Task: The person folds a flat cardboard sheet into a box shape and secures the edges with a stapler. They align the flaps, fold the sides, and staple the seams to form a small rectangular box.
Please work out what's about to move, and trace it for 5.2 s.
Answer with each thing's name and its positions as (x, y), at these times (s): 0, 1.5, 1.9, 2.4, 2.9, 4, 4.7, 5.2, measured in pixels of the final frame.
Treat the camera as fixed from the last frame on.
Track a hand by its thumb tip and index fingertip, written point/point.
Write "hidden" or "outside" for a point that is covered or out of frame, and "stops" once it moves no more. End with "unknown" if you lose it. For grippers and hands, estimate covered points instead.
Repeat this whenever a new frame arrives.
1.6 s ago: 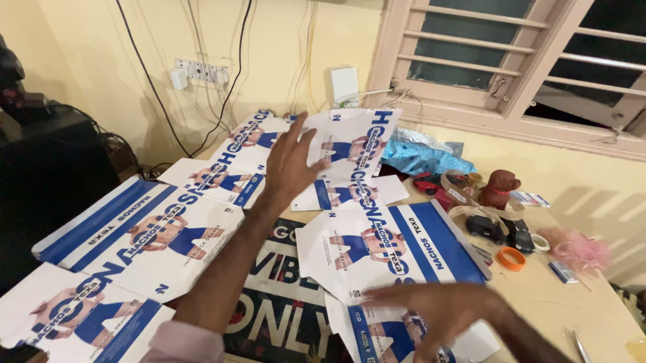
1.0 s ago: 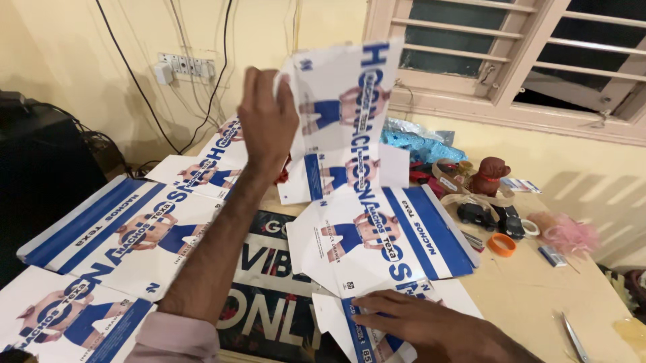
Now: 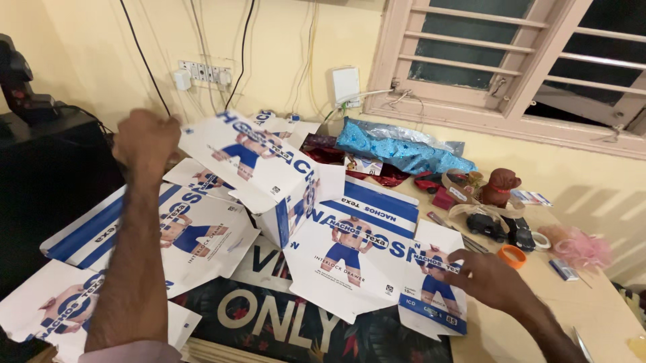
white and blue printed cardboard box sheet: (328, 227) (333, 176) (324, 224) (332, 220) (330, 218) (343, 210) stops
left hand: (173, 122)/(167, 138) (237, 175)/(238, 163) (238, 212)/(220, 203) (249, 211)/(214, 196) (259, 268)/(282, 228) (330, 232)/(335, 218) (340, 235)/(340, 234) (327, 212)/(317, 214)
right hand: (437, 276)/(452, 263) (480, 220)/(476, 205) (458, 231)/(465, 215) (410, 313)/(387, 265) (396, 263)/(388, 258) (403, 256)/(395, 253) (407, 262)/(381, 231) (406, 260)/(379, 229)

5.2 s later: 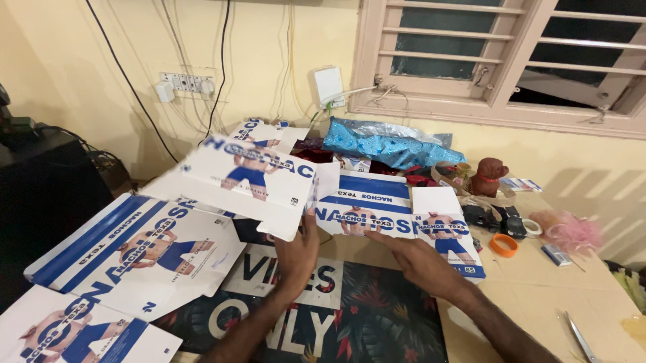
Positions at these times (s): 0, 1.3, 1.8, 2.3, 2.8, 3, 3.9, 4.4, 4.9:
white and blue printed cardboard box sheet: (333, 212) (326, 220) (326, 220) (326, 217) (322, 216) (319, 217) (320, 217) (317, 215) (318, 211)
left hand: (314, 215)/(305, 218) (293, 216)/(275, 191) (287, 221)/(274, 192) (275, 213)/(269, 191) (239, 210)/(248, 224) (218, 221)/(245, 218) (308, 240)/(291, 245) (307, 258)/(296, 238) (294, 267)/(311, 232)
right hand: (397, 257)/(367, 228) (431, 249)/(444, 226) (439, 277)/(428, 225) (389, 242)/(392, 233) (419, 231)/(423, 232) (423, 236)/(426, 232) (407, 243)/(398, 228) (384, 280)/(372, 259) (380, 262)/(381, 254)

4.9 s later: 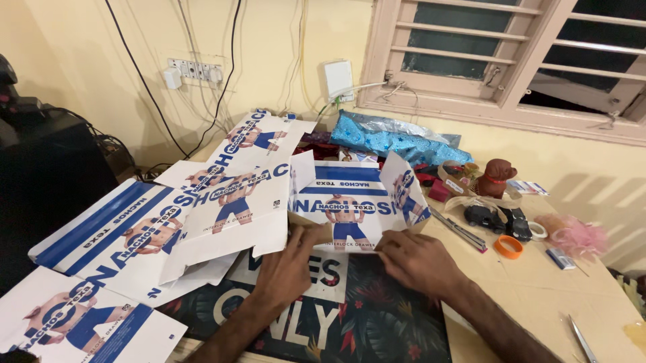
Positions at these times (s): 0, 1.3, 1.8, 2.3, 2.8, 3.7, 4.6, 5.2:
white and blue printed cardboard box sheet: (325, 206) (331, 200) (330, 201) (332, 198) (332, 198) (334, 195) stops
left hand: (298, 261)/(317, 227) (319, 234)/(326, 220) (323, 232)/(325, 226) (316, 238)/(325, 221) (318, 238)/(322, 220) (330, 236)/(332, 220) (357, 231)/(347, 219) (369, 238)/(373, 218)
right hand: (385, 260)/(386, 252) (393, 235)/(383, 228) (412, 244)/(406, 224) (453, 255)/(448, 242) (428, 232)/(422, 226) (410, 247)/(389, 229) (393, 240)/(389, 229) (397, 239)/(386, 220)

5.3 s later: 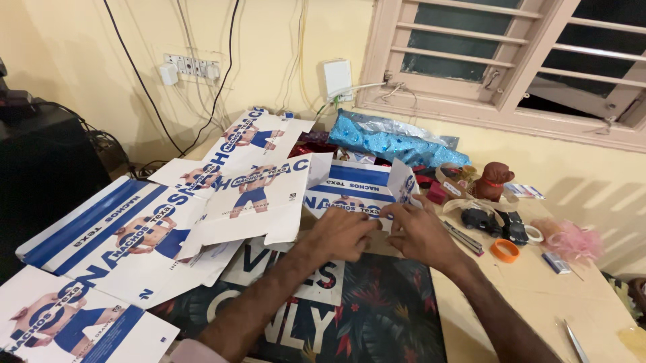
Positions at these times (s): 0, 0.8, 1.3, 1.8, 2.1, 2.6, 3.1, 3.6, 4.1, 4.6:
metal stapler with pink tip: (461, 237) (461, 237) (442, 230) (459, 222) (477, 199) (395, 220) (382, 221) (397, 211) (381, 211) (383, 217)
left hand: (368, 241)/(375, 227) (378, 250)/(384, 239) (371, 248)/(376, 232) (370, 248)/(374, 228) (368, 247)/(374, 229) (367, 244)/(370, 228) (368, 244)/(368, 228) (365, 245)/(372, 229) (370, 241)/(371, 230) (370, 240)/(373, 230)
right hand: (391, 241)/(384, 217) (453, 237)/(447, 207) (452, 249)/(463, 241) (466, 224)/(470, 219) (489, 176)/(481, 171) (397, 230)/(395, 215) (388, 232)/(388, 214) (418, 205)/(401, 204) (400, 208)/(385, 207) (402, 216)/(384, 216)

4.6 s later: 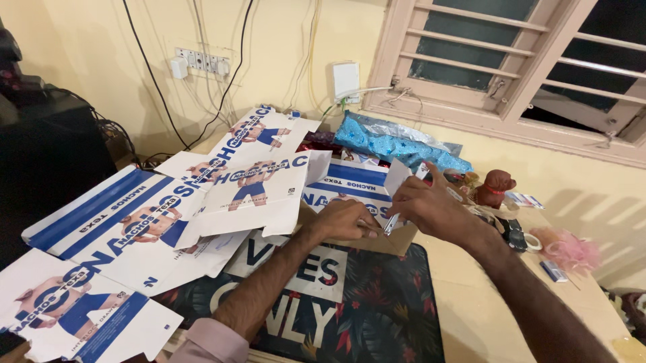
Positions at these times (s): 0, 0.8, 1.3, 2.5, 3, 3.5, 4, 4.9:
metal stapler with pink tip: (397, 212) (401, 195) (401, 196) (387, 231) (387, 241) (392, 235) (387, 230) (386, 229)
left hand: (372, 239)/(375, 230) (374, 238)/(375, 229) (374, 237)/(374, 228) (372, 237)/(374, 229) (372, 237)/(373, 229) (372, 237)/(374, 224) (371, 236)/(373, 226) (380, 255)/(361, 234)
right hand: (406, 217)/(388, 216) (400, 194)/(396, 165) (391, 191)/(385, 181) (389, 235)/(385, 222) (389, 255)/(387, 228) (391, 250)/(387, 228) (386, 245)/(377, 212) (384, 242)/(380, 217)

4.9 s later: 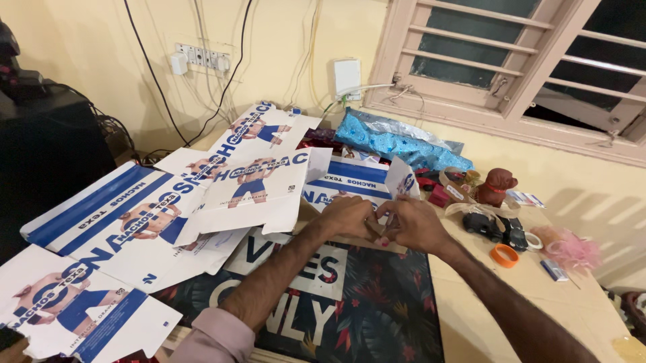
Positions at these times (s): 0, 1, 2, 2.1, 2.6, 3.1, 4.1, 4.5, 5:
white and blue printed cardboard box sheet: (331, 187) (350, 188) (339, 177) (339, 178) (339, 171) (338, 174) (345, 179) stops
metal stapler with pink tip: (387, 228) (390, 190) (348, 208) (349, 208) (333, 205) (327, 213) stops
left hand: (380, 253)/(362, 233) (329, 201)/(335, 198) (321, 209)/(328, 202) (321, 209)/(325, 205) (317, 216)/(321, 208) (308, 218)/(320, 206) (322, 223)/(330, 178) (313, 217)/(334, 186) (318, 222)/(330, 199)
right hand: (385, 241)/(381, 215) (388, 199)/(385, 186) (344, 219)/(343, 200) (343, 220)/(344, 198) (329, 219)/(329, 190) (326, 225)/(324, 202) (326, 220)/(324, 207) (318, 222)/(318, 201) (320, 223)/(322, 193)

